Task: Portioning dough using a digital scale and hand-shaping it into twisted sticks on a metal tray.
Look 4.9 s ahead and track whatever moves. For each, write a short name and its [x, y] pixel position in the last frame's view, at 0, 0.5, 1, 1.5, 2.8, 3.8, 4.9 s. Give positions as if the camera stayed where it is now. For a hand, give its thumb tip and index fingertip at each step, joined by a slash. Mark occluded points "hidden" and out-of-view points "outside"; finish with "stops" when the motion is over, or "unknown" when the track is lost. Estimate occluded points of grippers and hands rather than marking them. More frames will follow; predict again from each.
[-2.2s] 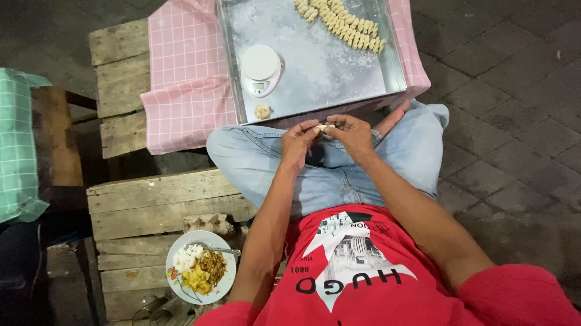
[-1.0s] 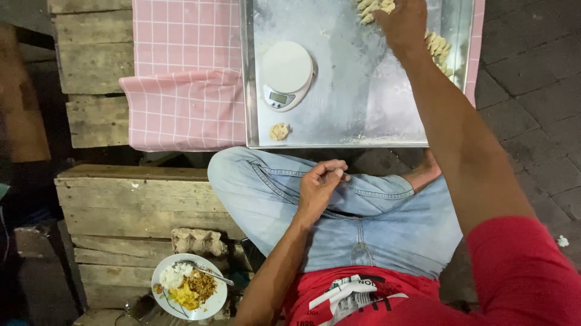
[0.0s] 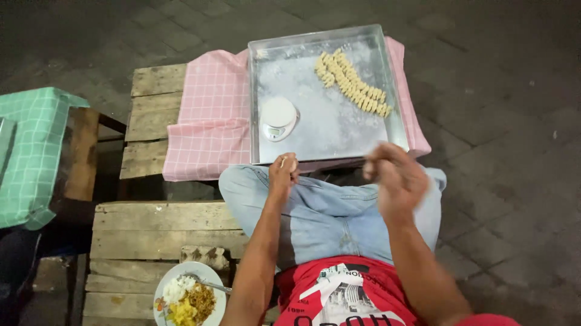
lump of dough: [289, 164] [276, 154] [296, 174] [306, 177] [269, 150] stops
small dough piece: hidden hidden hidden hidden [329, 176] [315, 147] [322, 180]
left hand: [292, 157]/[296, 159] [288, 148]/[285, 154] [298, 168]/[306, 161] [314, 178]/[309, 168] [328, 173]/[326, 167] [309, 149]/[311, 149] [319, 178]/[318, 178]

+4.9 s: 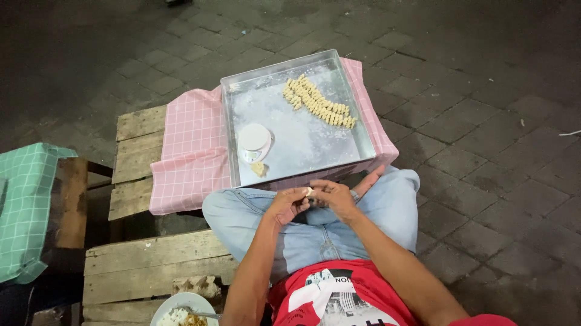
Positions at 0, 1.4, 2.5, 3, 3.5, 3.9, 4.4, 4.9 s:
small dough piece: [309, 192] [310, 190] [304, 160] [253, 143] [296, 166] stops
left hand: [306, 191]/[306, 191] [306, 191]/[306, 186] [303, 161]/[300, 155] [249, 142]/[248, 137] [295, 167]/[295, 163] [294, 170]/[299, 173] [295, 172]/[294, 169] [297, 170]/[300, 175]
right hand: [311, 194]/[312, 188] [308, 196]/[309, 188] [327, 173]/[329, 166] [317, 164]/[318, 160] [298, 163]/[300, 162] [296, 170]/[297, 165] [300, 171]/[302, 168] [297, 175]/[297, 166]

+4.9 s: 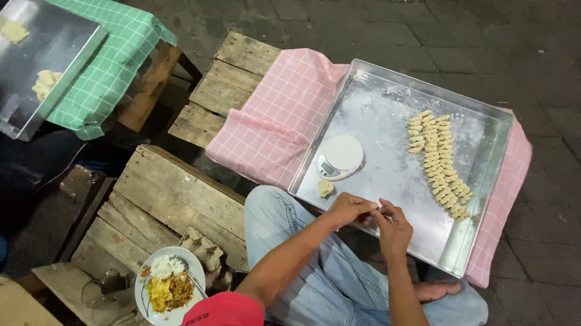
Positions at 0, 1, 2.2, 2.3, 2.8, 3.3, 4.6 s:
small dough piece: [379, 206] hidden hidden [372, 221] [376, 227] [372, 226] [365, 237]
left hand: [376, 207]/[373, 209] [377, 217]/[386, 221] [372, 213]/[373, 196] [369, 210]/[376, 195] [366, 221]/[368, 216] [370, 226]/[372, 220] [361, 234]/[362, 227]
right hand: [372, 212]/[380, 204] [392, 213]/[398, 195] [362, 228]/[375, 215] [367, 226]/[377, 215] [369, 229]/[380, 219] [372, 230]/[372, 225] [369, 239]/[371, 232]

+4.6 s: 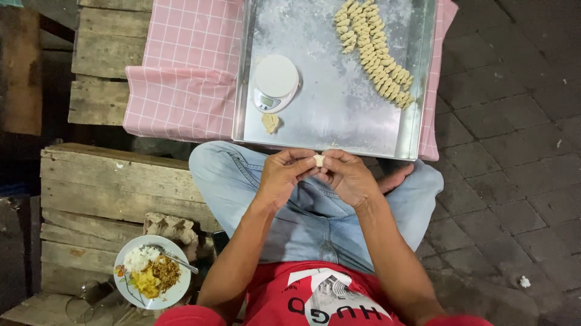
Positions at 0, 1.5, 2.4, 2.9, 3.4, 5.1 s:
small dough piece: [319, 160] [291, 151] hidden hidden hidden hidden
left hand: [313, 160]/[312, 152] [306, 166]/[292, 138] unknown
right hand: [324, 161]/[324, 153] [304, 167]/[293, 147] [315, 107]/[319, 83] unknown

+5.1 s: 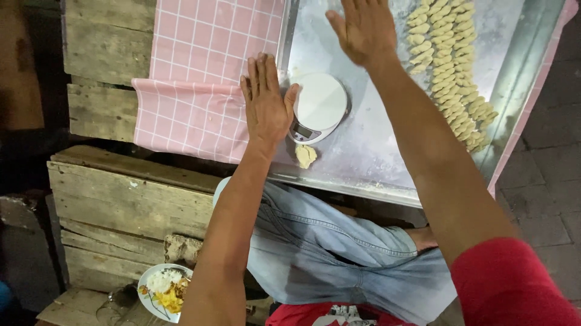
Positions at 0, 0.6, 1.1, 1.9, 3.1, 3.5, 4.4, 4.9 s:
small dough piece: hidden hidden hidden [374, 40] [360, 142] [352, 156] [364, 158] [363, 162]
left hand: [297, 85]/[268, 57] [298, 85]/[271, 56] [299, 86]/[270, 58] [297, 80]/[267, 51] [344, 147]/[349, 129] [357, 154]/[353, 154] [362, 168]/[360, 156] [366, 171]/[361, 158]

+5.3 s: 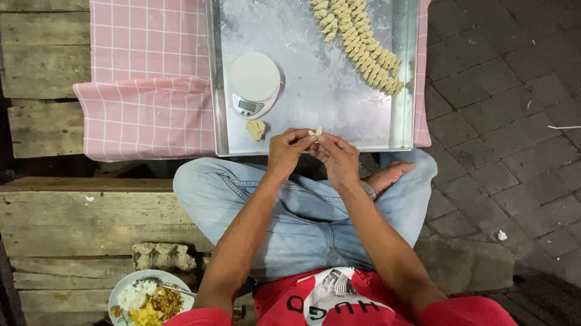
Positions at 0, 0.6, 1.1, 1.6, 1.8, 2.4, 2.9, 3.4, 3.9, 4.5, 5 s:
lump of dough: [256, 129] [256, 129] [256, 129] [256, 129] [256, 129] [256, 129] [256, 129] [256, 129] [265, 129] [314, 145] [311, 145]
small dough piece: [316, 131] [317, 132] [316, 138] [319, 139] [313, 138] [317, 138] [333, 111] [342, 38] stops
left hand: [317, 137]/[313, 132] [318, 137]/[316, 128] [317, 139]/[314, 135] [320, 137]/[318, 133] [313, 135]/[314, 131] [309, 133]/[308, 128] [288, 119]/[292, 115] [280, 117]/[284, 113] [270, 134]/[262, 123] [310, 147]/[309, 126] [315, 144]/[308, 130]
right hand: [322, 138]/[321, 137] [320, 138]/[321, 136] [324, 135]/[323, 136] [322, 136]/[320, 136] [318, 140]/[316, 135] [318, 140]/[321, 131] [330, 113]/[334, 106] [348, 35]/[350, 23] [356, 144]/[352, 142] [321, 155]/[328, 141] [318, 154]/[324, 145]

